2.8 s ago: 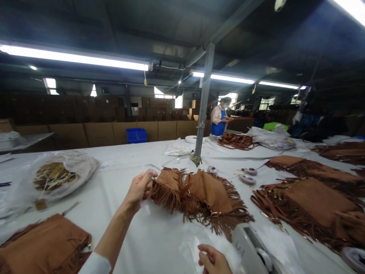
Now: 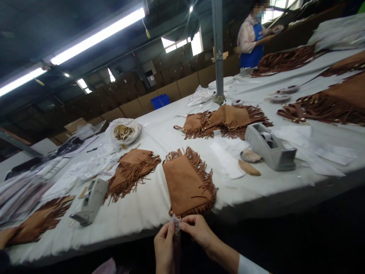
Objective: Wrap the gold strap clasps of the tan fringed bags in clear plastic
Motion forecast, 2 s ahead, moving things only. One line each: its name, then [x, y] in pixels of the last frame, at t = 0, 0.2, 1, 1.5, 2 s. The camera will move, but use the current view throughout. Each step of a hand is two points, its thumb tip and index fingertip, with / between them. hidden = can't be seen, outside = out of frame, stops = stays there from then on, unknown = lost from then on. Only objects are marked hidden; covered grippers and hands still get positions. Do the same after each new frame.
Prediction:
left hand: [175, 221]/[178, 221] [176, 222]/[177, 222] [172, 226]/[172, 228] [171, 229]/[163, 223] [176, 229]/[181, 234]
right hand: [177, 223]/[178, 227] [176, 222]/[177, 230] [174, 221]/[177, 230] [178, 215]/[180, 229] [176, 213]/[179, 229]

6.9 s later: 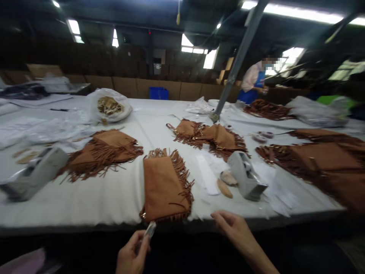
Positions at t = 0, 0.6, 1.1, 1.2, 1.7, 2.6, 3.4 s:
tan fringed bag with strap: [164, 186] [163, 186] [163, 186] [163, 186] [164, 185] [166, 184] [168, 180]
clear plastic strap sleeve: [149, 231] [148, 231] [146, 233] [147, 233] [150, 232] [149, 226] [171, 233]
left hand: [150, 236]/[149, 241] [145, 240]/[150, 239] [146, 235]/[149, 231] [147, 234]/[149, 231] [149, 227]/[152, 229] [148, 223]/[148, 223] [154, 209]/[155, 210]
right hand: [212, 212]/[213, 224] [147, 226]/[150, 245] [146, 228]/[147, 243] [147, 229]/[147, 241] [150, 227]/[157, 222] [155, 219]/[153, 212] [168, 209]/[164, 211]

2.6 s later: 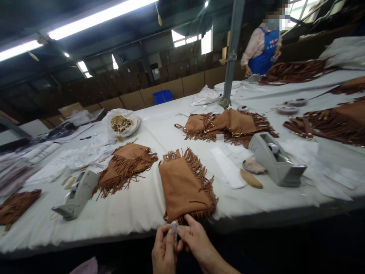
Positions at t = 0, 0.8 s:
clear plastic strap sleeve: [174, 232] [197, 237]
left hand: [172, 229]/[173, 229] [177, 214]/[178, 214]
right hand: [176, 224]/[176, 217] [188, 213]/[186, 215]

